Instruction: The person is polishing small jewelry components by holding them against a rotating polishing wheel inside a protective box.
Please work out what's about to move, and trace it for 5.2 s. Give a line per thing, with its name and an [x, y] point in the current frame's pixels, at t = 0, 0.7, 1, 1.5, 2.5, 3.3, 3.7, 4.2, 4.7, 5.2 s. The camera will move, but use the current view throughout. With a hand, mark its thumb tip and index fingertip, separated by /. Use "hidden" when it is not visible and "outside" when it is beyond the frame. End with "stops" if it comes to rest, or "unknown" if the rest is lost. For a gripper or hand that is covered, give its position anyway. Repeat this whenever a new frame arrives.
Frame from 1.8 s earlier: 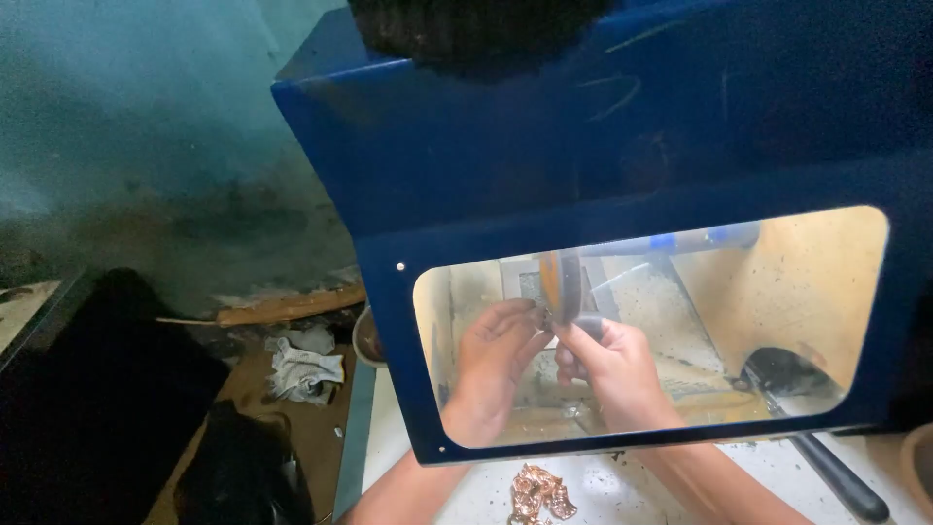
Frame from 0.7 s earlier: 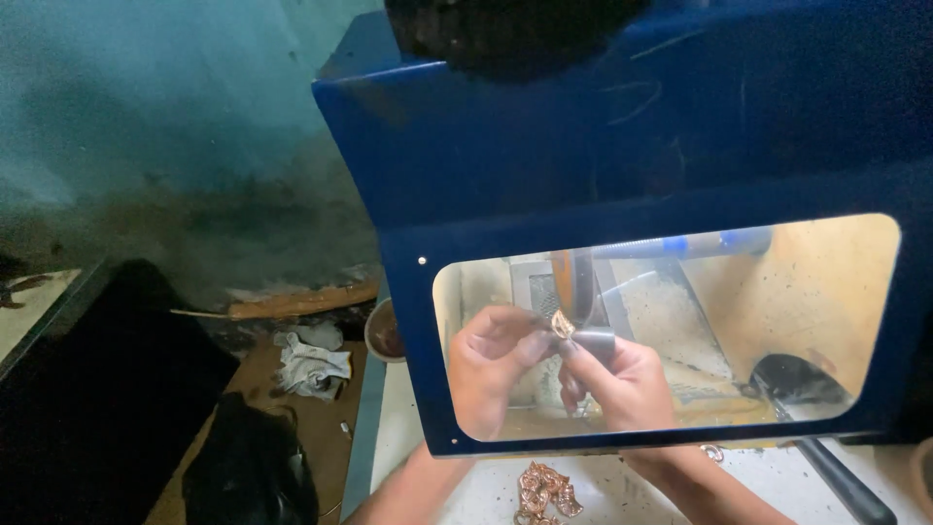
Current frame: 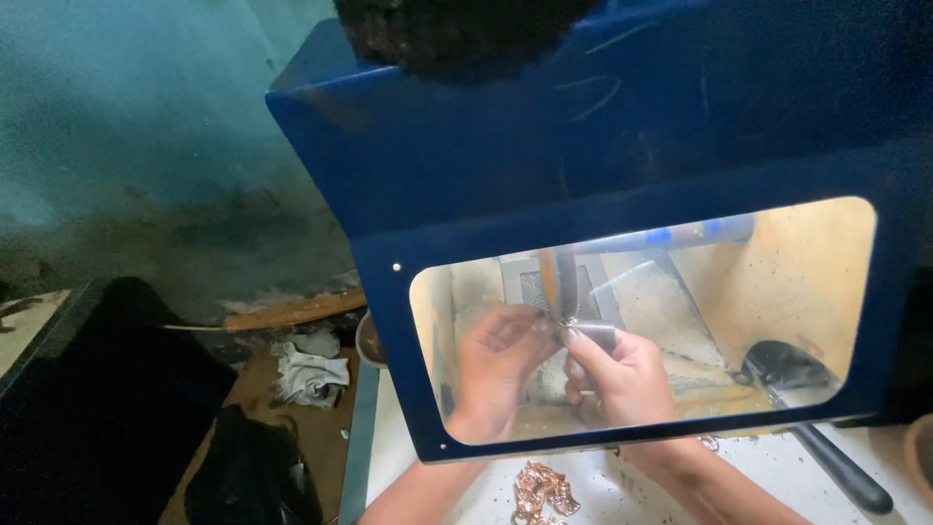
small ornate rose-gold ring: [561, 324] [554, 324] [556, 337] [554, 350] [561, 328] [565, 326] [568, 324] [563, 341] [568, 333] [564, 318]
left hand: [551, 325]/[541, 317] [542, 338]/[534, 319] [544, 347]/[534, 323] [548, 353]/[535, 322] [554, 337]/[535, 317] [555, 328]/[526, 321] [561, 325]/[531, 320] [551, 341]/[513, 323] [555, 330]/[509, 318] [557, 310]/[517, 316]
right hand: [561, 330]/[576, 366] [554, 341]/[561, 380] [556, 360]/[546, 379] [549, 365]/[540, 378] [570, 331]/[589, 361] [580, 325]/[596, 340] [582, 323]/[590, 331] [577, 345]/[555, 351] [581, 338]/[582, 352] [576, 316]/[592, 339]

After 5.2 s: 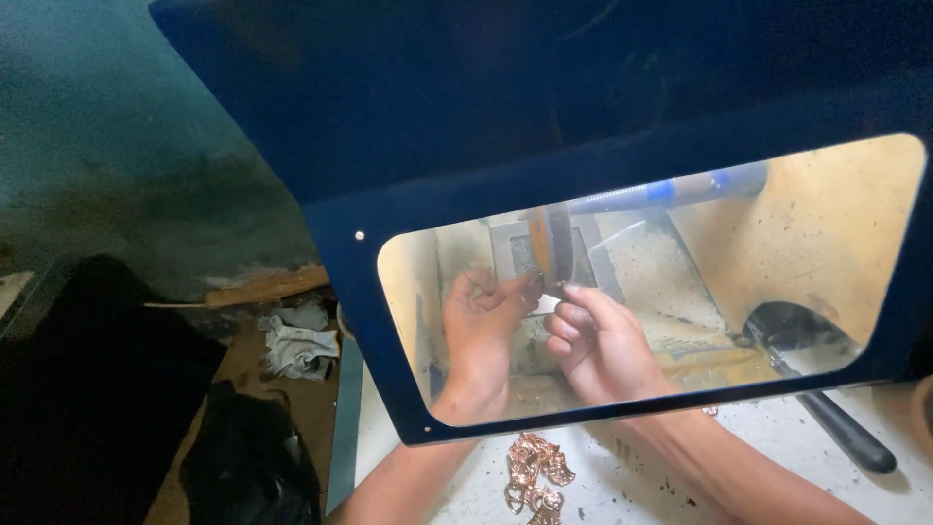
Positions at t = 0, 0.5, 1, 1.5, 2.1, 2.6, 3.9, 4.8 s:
small ornate rose-gold ring: [551, 286] [548, 287] [536, 282] [543, 313] [553, 294] [551, 292] [550, 320] [539, 295]
left hand: [542, 277]/[500, 285] [546, 281]/[494, 290] [530, 279]/[483, 290] [524, 328]/[494, 331] [538, 305]/[521, 298] [533, 286]/[508, 296] [540, 322]/[521, 311] [539, 295]/[516, 280]
right hand: [564, 283]/[581, 307] [565, 285]/[587, 308] [555, 286]/[566, 309] [570, 322]/[539, 332] [564, 307]/[550, 314] [559, 288]/[557, 313] [551, 325]/[563, 283] [546, 288]/[544, 308]

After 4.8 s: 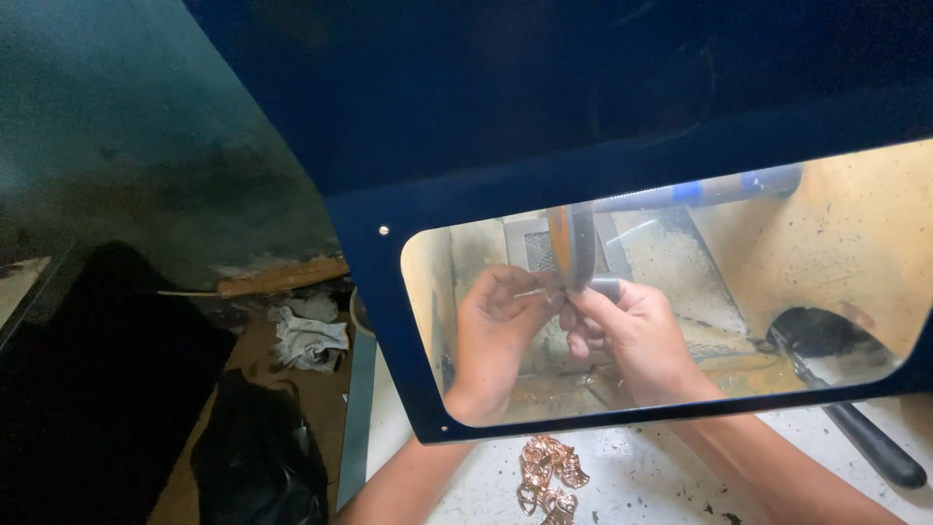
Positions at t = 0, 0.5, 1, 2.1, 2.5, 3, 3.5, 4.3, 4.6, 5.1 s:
small ornate rose-gold ring: [561, 295] [567, 294] [571, 293] [562, 294] [553, 296] [577, 320] [574, 299] [567, 325] [564, 328] [564, 333]
left hand: [562, 294]/[537, 278] [562, 293]/[537, 283] [565, 293]/[540, 285] [562, 291]/[533, 288] [554, 288]/[523, 287] [568, 331]/[531, 308] [563, 289]/[528, 283] [569, 336]/[545, 299] [565, 339]/[556, 301] [562, 341]/[536, 287]
right hand: [568, 287]/[565, 307] [566, 284]/[563, 316] [567, 287]/[569, 322] [571, 286]/[566, 311] [560, 287]/[556, 311] [578, 327]/[556, 323] [573, 291]/[568, 318] [574, 333]/[585, 374] [568, 337]/[584, 376] [572, 336]/[583, 343]

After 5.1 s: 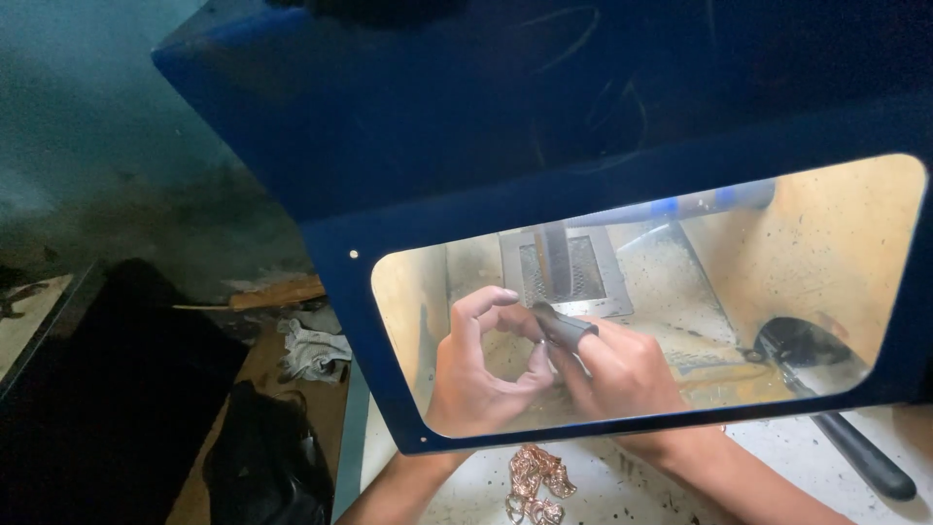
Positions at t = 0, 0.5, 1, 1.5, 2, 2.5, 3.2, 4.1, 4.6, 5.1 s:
small ornate rose-gold ring: [545, 341] [551, 335] [562, 311] [557, 306] [558, 305] [561, 304] [560, 329] [552, 334] [546, 321] [554, 313]
left hand: [542, 348]/[513, 297] [545, 330]/[505, 284] [557, 317]/[524, 280] [553, 312]/[515, 279] [553, 313]/[511, 279] [563, 315]/[517, 281] [557, 348]/[523, 313] [543, 334]/[544, 326] [542, 324]/[545, 315] [547, 308]/[544, 291]
right hand: [555, 343]/[567, 351] [559, 336]/[554, 368] [561, 303]/[567, 339] [557, 295]/[573, 335] [558, 295]/[572, 339] [562, 298]/[579, 342] [564, 330]/[541, 327] [559, 338]/[564, 297] [554, 328]/[589, 268] [551, 303]/[595, 262]

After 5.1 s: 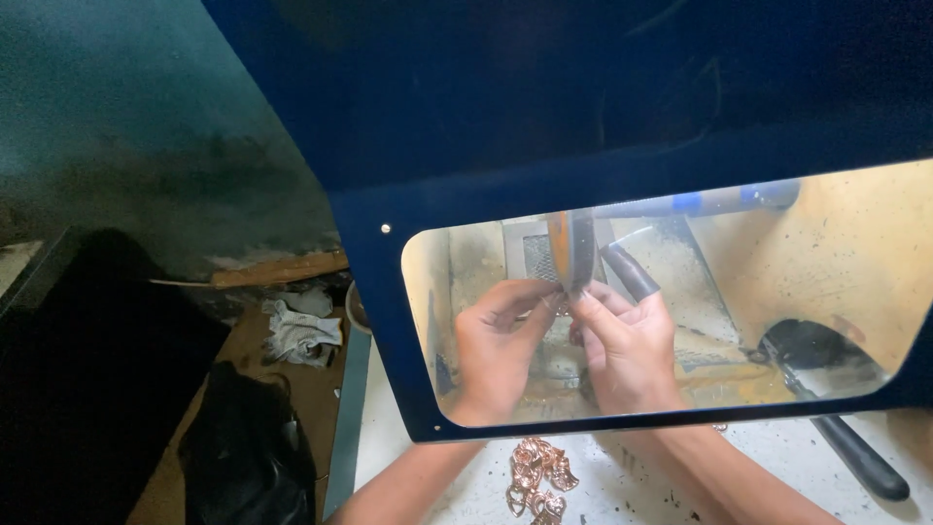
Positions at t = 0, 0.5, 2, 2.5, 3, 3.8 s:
small ornate rose-gold ring: [566, 305] [567, 300] [557, 310] [569, 329] [568, 332] [569, 300]
left hand: [560, 300]/[557, 282] [563, 293]/[534, 289] [553, 312]/[557, 304] [562, 332]/[570, 320] [559, 334]/[571, 326] [569, 305]/[570, 300]
right hand: [564, 295]/[607, 256] [570, 289]/[604, 261] [578, 337]/[574, 301] [575, 338]/[631, 269] [569, 345]/[629, 266] [575, 307]/[603, 258]

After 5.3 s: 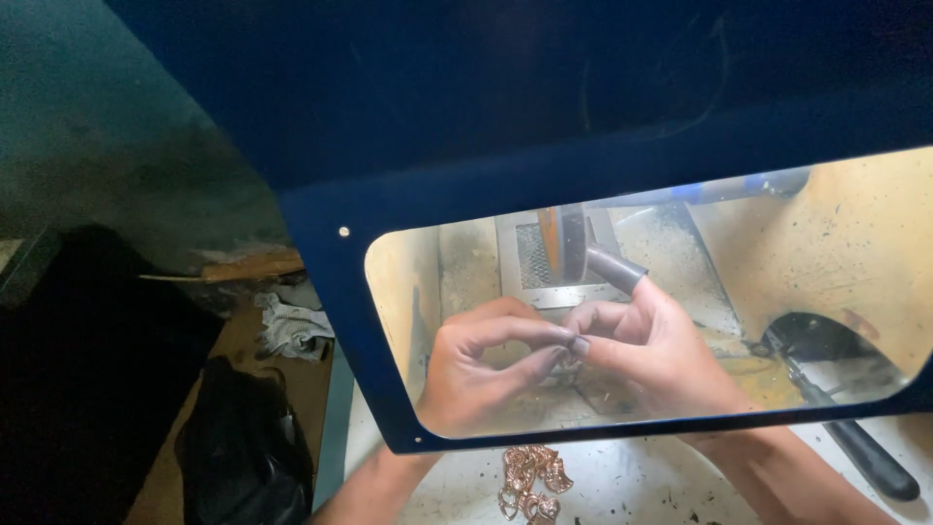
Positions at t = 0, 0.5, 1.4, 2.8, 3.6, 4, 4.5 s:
small ornate rose-gold ring: [570, 350] [561, 346] [567, 351] [568, 300] [552, 302] [551, 334] [548, 340]
left hand: [563, 351]/[569, 334] [550, 350]/[554, 332] [557, 368]/[556, 346] [559, 296]/[540, 294] [552, 309]/[538, 297] [542, 336]/[548, 316] [537, 339]/[549, 325]
right hand: [574, 341]/[584, 256] [572, 354]/[606, 263] [574, 354]/[594, 275] [570, 291]/[593, 249] [562, 303]/[602, 252] [557, 340]/[602, 263] [566, 344]/[602, 265]

